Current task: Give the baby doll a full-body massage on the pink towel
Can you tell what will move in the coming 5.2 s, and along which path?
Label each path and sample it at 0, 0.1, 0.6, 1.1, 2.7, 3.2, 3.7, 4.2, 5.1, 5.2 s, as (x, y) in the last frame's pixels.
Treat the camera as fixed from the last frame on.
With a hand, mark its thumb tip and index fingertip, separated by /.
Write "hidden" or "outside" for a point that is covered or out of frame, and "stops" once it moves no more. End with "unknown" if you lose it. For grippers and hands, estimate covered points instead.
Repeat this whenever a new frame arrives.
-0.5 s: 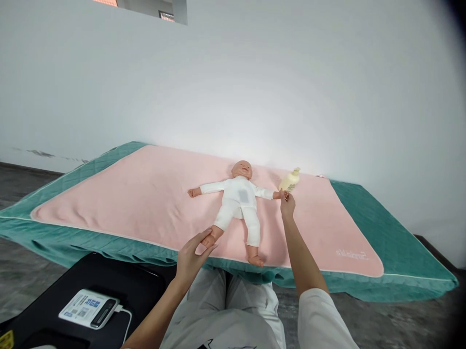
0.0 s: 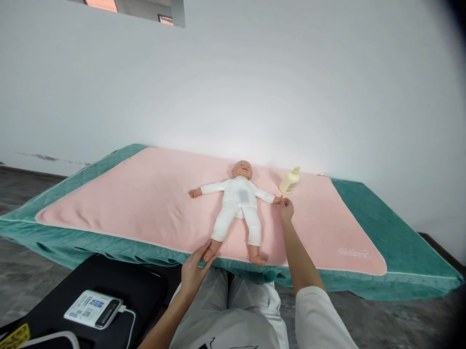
left hand: (212, 255)/(209, 243) (212, 256)/(209, 244) (208, 252)/(205, 241) (219, 230)/(216, 222) (210, 260)/(204, 248) (211, 258)/(206, 247) (221, 231)/(216, 219) (229, 221)/(226, 208) (212, 259)/(208, 246) (213, 259)/(209, 246)
right hand: (282, 200)/(282, 199) (282, 200)/(283, 200) (282, 197)/(285, 195) (268, 194)/(268, 188) unknown

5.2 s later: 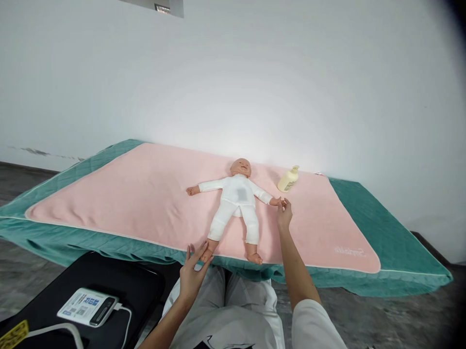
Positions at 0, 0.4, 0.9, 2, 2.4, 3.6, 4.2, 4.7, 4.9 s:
left hand: (210, 257)/(206, 244) (208, 254)/(204, 241) (214, 231)/(211, 219) (225, 222)/(224, 211) (215, 241)/(215, 231) (211, 252)/(209, 243) (210, 255)/(209, 245) (209, 259)/(207, 249) (209, 264)/(207, 253)
right hand: (280, 202)/(284, 199) (279, 202)/(283, 197) (255, 202)/(253, 195) (254, 201)/(251, 194) (281, 197)/(283, 193) (282, 205)/(283, 204) (283, 212)/(287, 209) (268, 257)/(271, 246) (257, 261)/(264, 247)

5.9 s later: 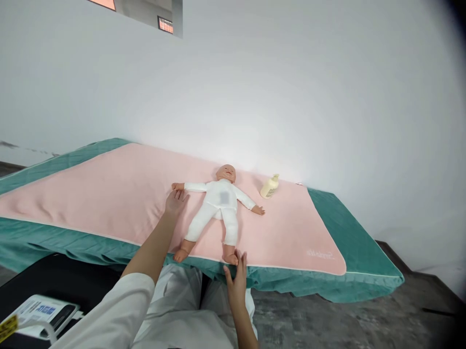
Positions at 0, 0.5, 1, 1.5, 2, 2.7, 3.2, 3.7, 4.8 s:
left hand: (175, 191)/(177, 186) (173, 190)/(175, 186) (171, 190)/(176, 186) (175, 195)/(176, 189) (176, 200)/(175, 192) (176, 196)/(177, 191) (177, 188)/(177, 187) (196, 183)/(193, 180) (215, 197)/(217, 190)
right hand: (227, 266)/(236, 252) (228, 266)/(235, 255) (227, 267)/(234, 253) (231, 267)/(234, 256) (232, 264)/(235, 258) (229, 263)/(237, 255) (238, 258)/(245, 249) (245, 241)/(251, 229) (236, 217)/(238, 206)

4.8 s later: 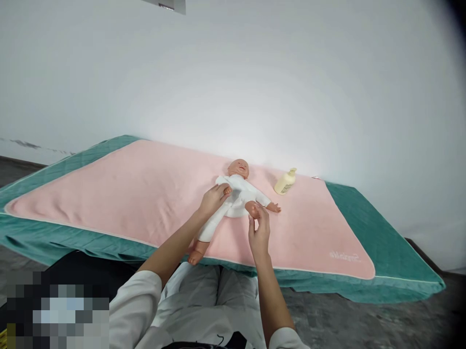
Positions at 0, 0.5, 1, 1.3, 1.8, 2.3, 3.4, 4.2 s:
left hand: (227, 194)/(229, 187) (190, 174)/(192, 175) (187, 182)/(188, 183) (187, 183)/(188, 183) (193, 181)/(191, 180) (223, 195)/(224, 187) (191, 171)/(192, 171) (193, 174)/(191, 173)
right hand: (253, 217)/(255, 205) (252, 251)/(262, 237) (245, 263)/(248, 249) (242, 264)/(248, 249) (251, 260)/(262, 248) (256, 232)/(266, 221) (262, 247)/(269, 239) (251, 253)/(257, 245)

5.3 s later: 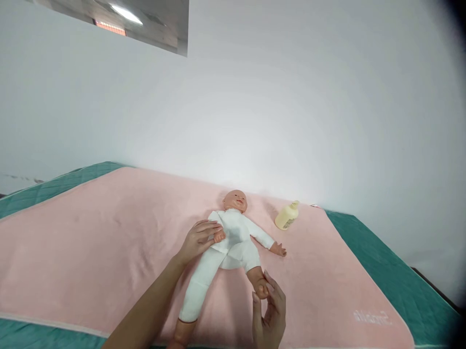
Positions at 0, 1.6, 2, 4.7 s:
left hand: (217, 237)/(221, 230) (183, 213)/(183, 211) (207, 225)/(205, 217) (211, 230)/(212, 219)

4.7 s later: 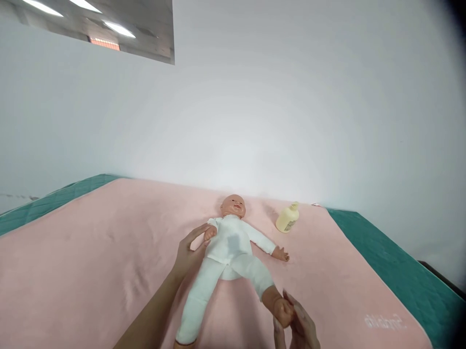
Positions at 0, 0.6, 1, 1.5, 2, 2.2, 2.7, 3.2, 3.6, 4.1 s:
left hand: (207, 239)/(209, 228) (219, 254)/(224, 243) (214, 247)/(218, 234) (186, 224)/(187, 219) (171, 229)/(176, 227) (169, 229)/(175, 229) (184, 223)/(189, 219) (216, 249)/(218, 237) (219, 255)/(222, 241) (206, 238)/(205, 229)
right hand: (280, 317)/(294, 302) (262, 282)/(270, 267) (265, 287)/(276, 274) (281, 343)/(289, 324) outside/(263, 342) outside/(262, 341) outside/(291, 331) (263, 305)/(274, 289) (255, 292)/(259, 280) (265, 332)/(279, 312)

